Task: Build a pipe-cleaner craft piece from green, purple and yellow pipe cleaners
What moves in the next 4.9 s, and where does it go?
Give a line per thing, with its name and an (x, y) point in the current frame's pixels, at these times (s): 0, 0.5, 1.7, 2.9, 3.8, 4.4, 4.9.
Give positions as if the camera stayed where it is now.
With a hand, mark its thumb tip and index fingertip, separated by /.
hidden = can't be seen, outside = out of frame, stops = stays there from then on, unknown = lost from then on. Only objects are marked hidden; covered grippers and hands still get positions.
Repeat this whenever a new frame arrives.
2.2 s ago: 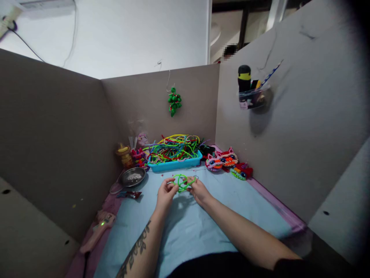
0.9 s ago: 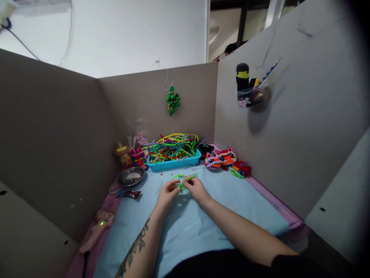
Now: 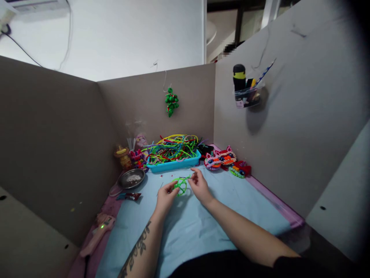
right hand: (189, 179)/(190, 170) (181, 189)/(179, 188) (182, 186)/(184, 189) (185, 184)/(183, 180) (190, 179)/(187, 178) (188, 182)/(185, 184) (184, 183)/(186, 187)

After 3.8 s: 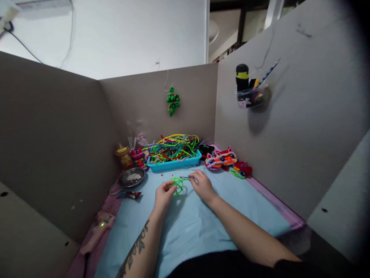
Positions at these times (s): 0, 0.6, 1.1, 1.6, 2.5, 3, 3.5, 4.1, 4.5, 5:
right hand: (191, 178)/(188, 177) (188, 182)/(186, 183) (184, 183)/(186, 187) (184, 184)/(183, 187) (183, 187)/(182, 186) (179, 192)/(177, 193) (182, 188)/(180, 186) (183, 185)/(182, 186) (184, 185)/(182, 185) (182, 186)/(183, 188)

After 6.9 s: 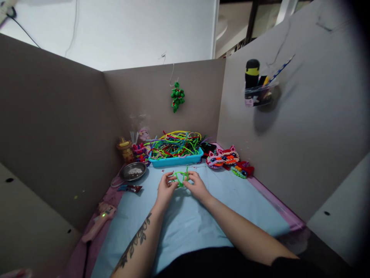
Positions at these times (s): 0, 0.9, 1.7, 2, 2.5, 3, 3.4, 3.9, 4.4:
left hand: (179, 182)/(173, 174) (180, 183)/(179, 176) (180, 182)/(178, 175) (179, 181)/(177, 176) (181, 183)/(178, 175) (180, 184)/(179, 178) (182, 184)/(180, 178) (180, 182)/(178, 176) (179, 181)/(176, 176)

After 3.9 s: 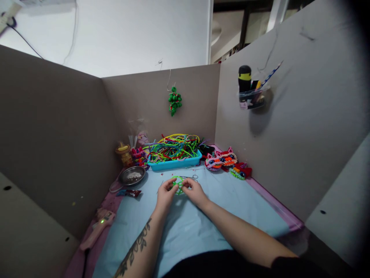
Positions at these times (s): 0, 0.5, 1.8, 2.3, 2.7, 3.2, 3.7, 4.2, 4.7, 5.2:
left hand: (179, 186)/(177, 179) (178, 185)/(175, 179) (178, 184)/(176, 178) (177, 184)/(173, 175) (180, 186)/(174, 177) (179, 186)/(173, 176) (176, 183)/(170, 176) (181, 187)/(175, 181) (178, 185)/(173, 178) (178, 184)/(172, 178)
right hand: (183, 187)/(181, 186) (183, 192)/(179, 180) (181, 196)/(175, 196) (183, 185)/(182, 187) (184, 184)/(182, 186) (179, 190)/(179, 188) (181, 189)/(179, 190) (184, 184)/(183, 181) (183, 185)/(182, 187) (180, 188)/(180, 185)

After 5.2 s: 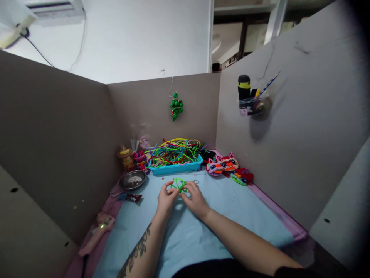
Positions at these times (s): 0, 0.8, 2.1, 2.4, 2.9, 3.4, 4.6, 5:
right hand: (182, 193)/(181, 190) (187, 186)/(187, 188) (184, 191)/(183, 186) (184, 189)/(182, 189) (180, 197)/(181, 192) (181, 193)/(180, 195) (187, 188)/(185, 190) (187, 188)/(184, 190)

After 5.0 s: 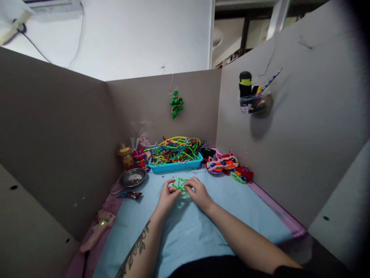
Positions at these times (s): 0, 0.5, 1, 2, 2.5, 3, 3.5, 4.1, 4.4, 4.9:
right hand: (186, 186)/(184, 188) (185, 188)/(182, 189) (187, 193)/(182, 192) (186, 197)/(181, 198) (186, 197)/(182, 200) (184, 193)/(181, 194) (184, 196)/(181, 191) (182, 193)/(182, 191) (181, 193)/(181, 192) (183, 189)/(180, 189)

